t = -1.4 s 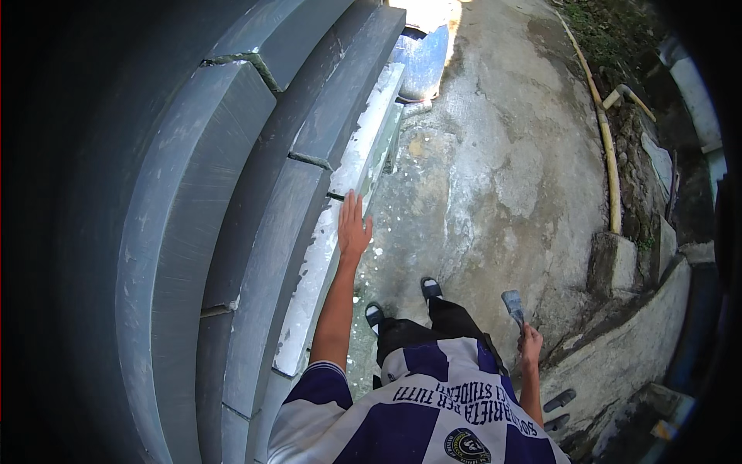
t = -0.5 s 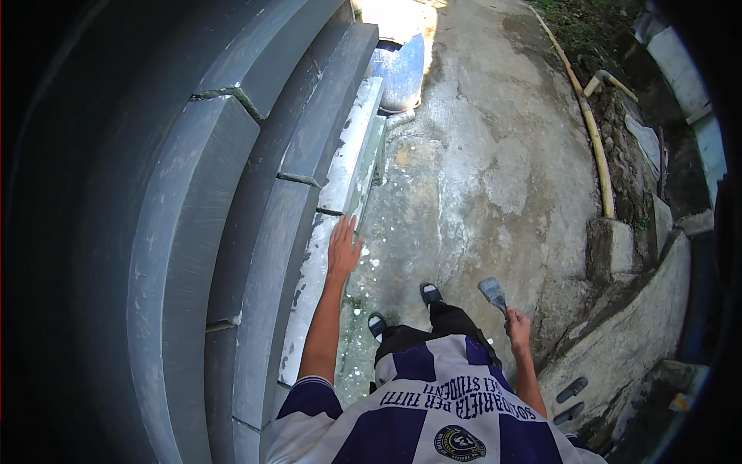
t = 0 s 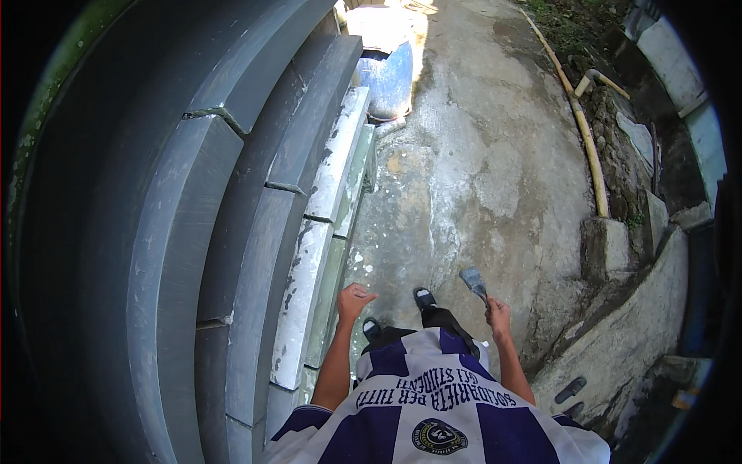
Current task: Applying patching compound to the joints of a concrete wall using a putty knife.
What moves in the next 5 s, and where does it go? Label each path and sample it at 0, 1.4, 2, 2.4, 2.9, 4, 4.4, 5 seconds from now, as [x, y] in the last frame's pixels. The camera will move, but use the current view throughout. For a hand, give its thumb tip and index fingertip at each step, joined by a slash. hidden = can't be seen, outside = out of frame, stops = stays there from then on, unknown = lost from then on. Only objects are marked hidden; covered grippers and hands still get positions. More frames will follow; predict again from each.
gray-coated flat brush with red-tipped handle: [479, 288] [433, 274] [455, 282] [474, 294] [494, 312] [437, 267] [435, 281] [479, 296]
left hand: [373, 293]/[367, 292] [335, 310]/[313, 303] [376, 307]/[370, 286] [328, 270]/[309, 259] [335, 247]/[313, 235] [342, 363]/[324, 361] [295, 361]/[280, 375] [318, 284]/[292, 297]
right hand: [490, 297]/[489, 310] [448, 273]/[455, 284] [470, 288]/[473, 301] [488, 301]/[488, 315] [504, 322]/[503, 335] [454, 262]/[463, 270] [452, 279]/[461, 289] [495, 301]/[499, 313]

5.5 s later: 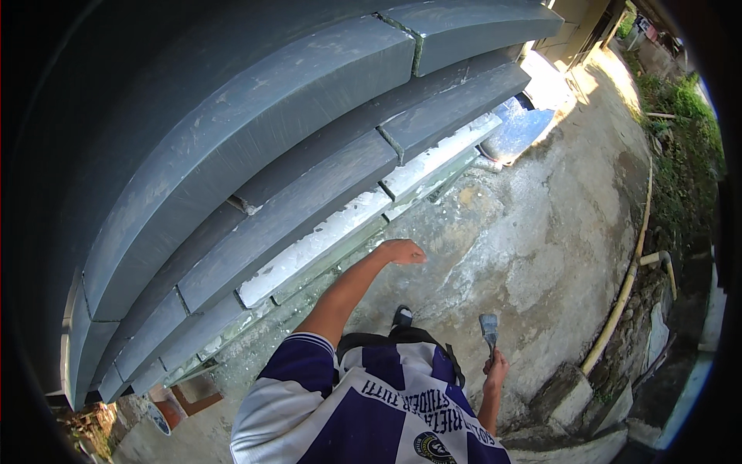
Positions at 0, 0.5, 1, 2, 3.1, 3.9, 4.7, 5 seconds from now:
gray-coated flat brush with red-tipped handle: [490, 338] [482, 311] [499, 322] [414, 286] [271, 275] [288, 256] [285, 265] [258, 290]
left hand: [423, 263]/[422, 252] [360, 231]/[334, 218] [416, 241]/[416, 221] [319, 364]/[316, 358] [275, 397]/[272, 393] [282, 385]/[281, 382] stops
right hand: [498, 350]/[494, 360] [492, 322]/[490, 333] [506, 336]/[503, 347] [426, 282]/[429, 286] [254, 287]/[257, 280] [280, 260]/[286, 256] [275, 276]/[279, 270] [254, 285]/[259, 288]

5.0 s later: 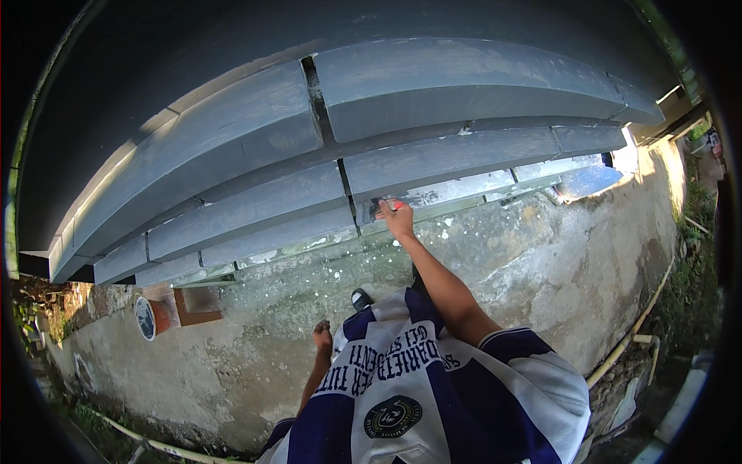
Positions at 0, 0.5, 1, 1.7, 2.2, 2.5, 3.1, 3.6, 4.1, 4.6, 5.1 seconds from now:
gray-coated flat brush with red-tipped handle: [381, 209] [410, 195] [453, 184] [434, 195] [373, 213] [435, 195] [379, 230] [373, 236] [383, 205] [448, 191] [452, 190]
right hand: [382, 202]/[382, 208] [396, 196]/[401, 192] [454, 177]/[455, 178] [436, 207]/[435, 201] [375, 224]/[376, 221] [431, 198]/[434, 197] [380, 231]/[386, 230] [377, 232]/[388, 234] [374, 207]/[383, 212] [453, 187]/[456, 193] [446, 187]/[452, 188]

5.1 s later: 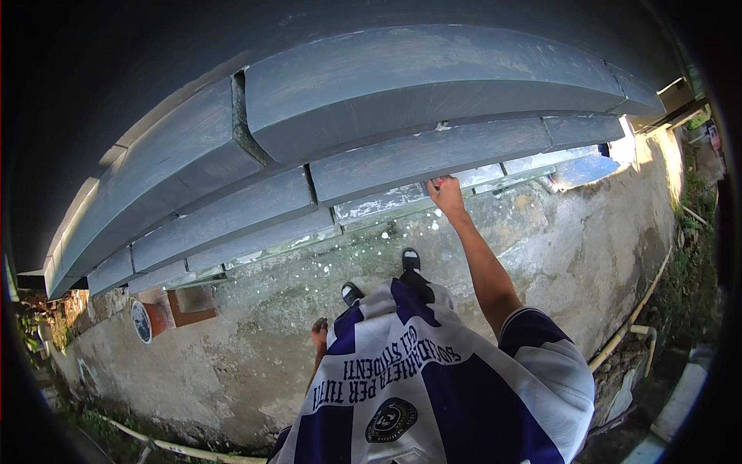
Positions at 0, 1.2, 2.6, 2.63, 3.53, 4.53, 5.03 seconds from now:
gray-coated flat brush with red-tipped handle: [432, 186] [425, 209] [358, 214] [379, 207] [376, 199] [445, 185] [353, 213]
left hand: [324, 322]/[322, 316] [314, 317]/[313, 313] [319, 322]/[318, 319] [318, 321]/[317, 318] [309, 319]/[308, 315] [310, 321]/[307, 316] [317, 318]/[316, 314]
right hand: [426, 183]/[433, 183] [431, 228]/[434, 223] [368, 219]/[368, 215] [383, 215]/[382, 213] [384, 196]/[388, 198] [447, 187]/[451, 192] [361, 220]/[365, 217]

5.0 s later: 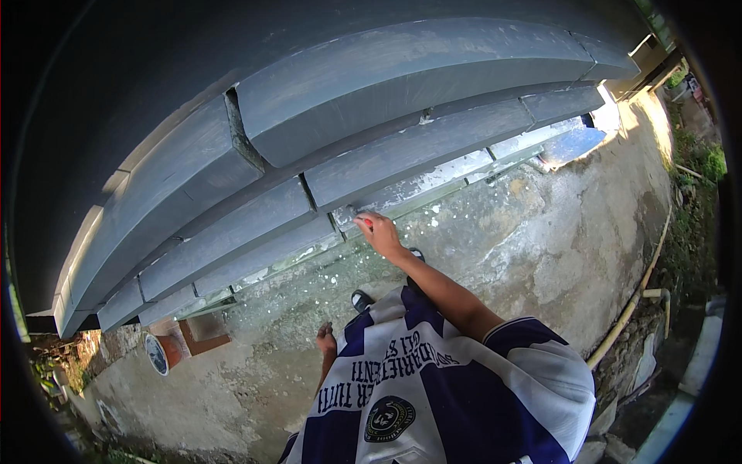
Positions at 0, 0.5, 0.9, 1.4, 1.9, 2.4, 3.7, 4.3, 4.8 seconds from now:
gray-coated flat brush with red-tipped handle: [352, 217] [428, 209] [452, 194] [473, 186] [465, 184] [470, 180] [397, 193] [462, 171] [436, 183]
left hand: [330, 327]/[329, 323] [331, 326]/[329, 322] [323, 315]/[322, 310] [333, 319]/[332, 315] [338, 311]/[337, 306] [339, 300]/[338, 296] [328, 322]/[327, 318] [333, 316]/[331, 312] [327, 313]/[327, 309]
right hand: [361, 223]/[365, 218] [438, 220]/[437, 225] [456, 208]/[459, 209] [474, 208]/[479, 198] [464, 203]/[471, 187] [473, 189]/[470, 191] [401, 195]/[401, 194] [452, 180]/[454, 179] [438, 184]/[437, 187]

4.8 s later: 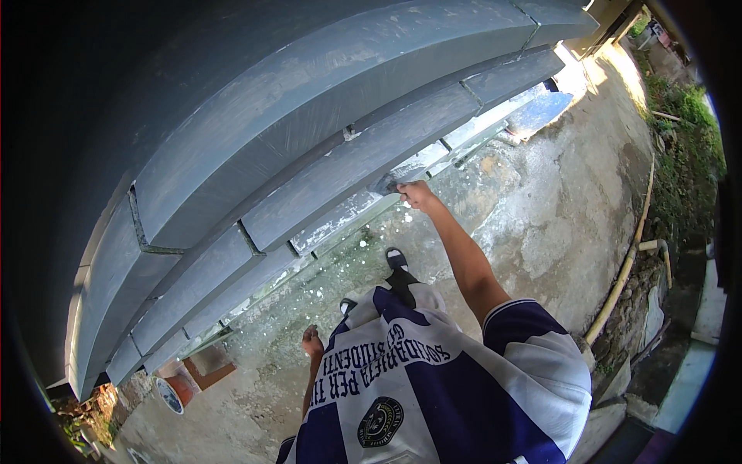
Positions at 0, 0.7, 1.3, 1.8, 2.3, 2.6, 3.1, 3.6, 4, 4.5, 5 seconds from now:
gray-coated flat brush with red-tipped handle: [393, 187] [404, 214] [398, 205] [388, 195] [387, 191] [379, 195] [376, 187] [379, 195] [391, 176] [344, 213] [438, 149]
left hand: [313, 330]/[313, 326] [318, 344]/[317, 340] [310, 346]/[309, 342] [319, 348]/[319, 343] [313, 341]/[311, 337] [306, 335]/[307, 331] [316, 334]/[317, 331] [317, 338]/[315, 336] [316, 325]/[316, 323] [330, 328]/[328, 327] [327, 328]/[327, 326]
right hand: [396, 187]/[396, 190] [409, 216]/[406, 234] [402, 210]/[403, 227] [402, 218]/[396, 196] [388, 200]/[389, 199] [380, 204]/[379, 205] [379, 202]/[380, 199] [381, 193]/[386, 203] [387, 184]/[393, 185] [346, 211]/[348, 212] [429, 152]/[431, 157]

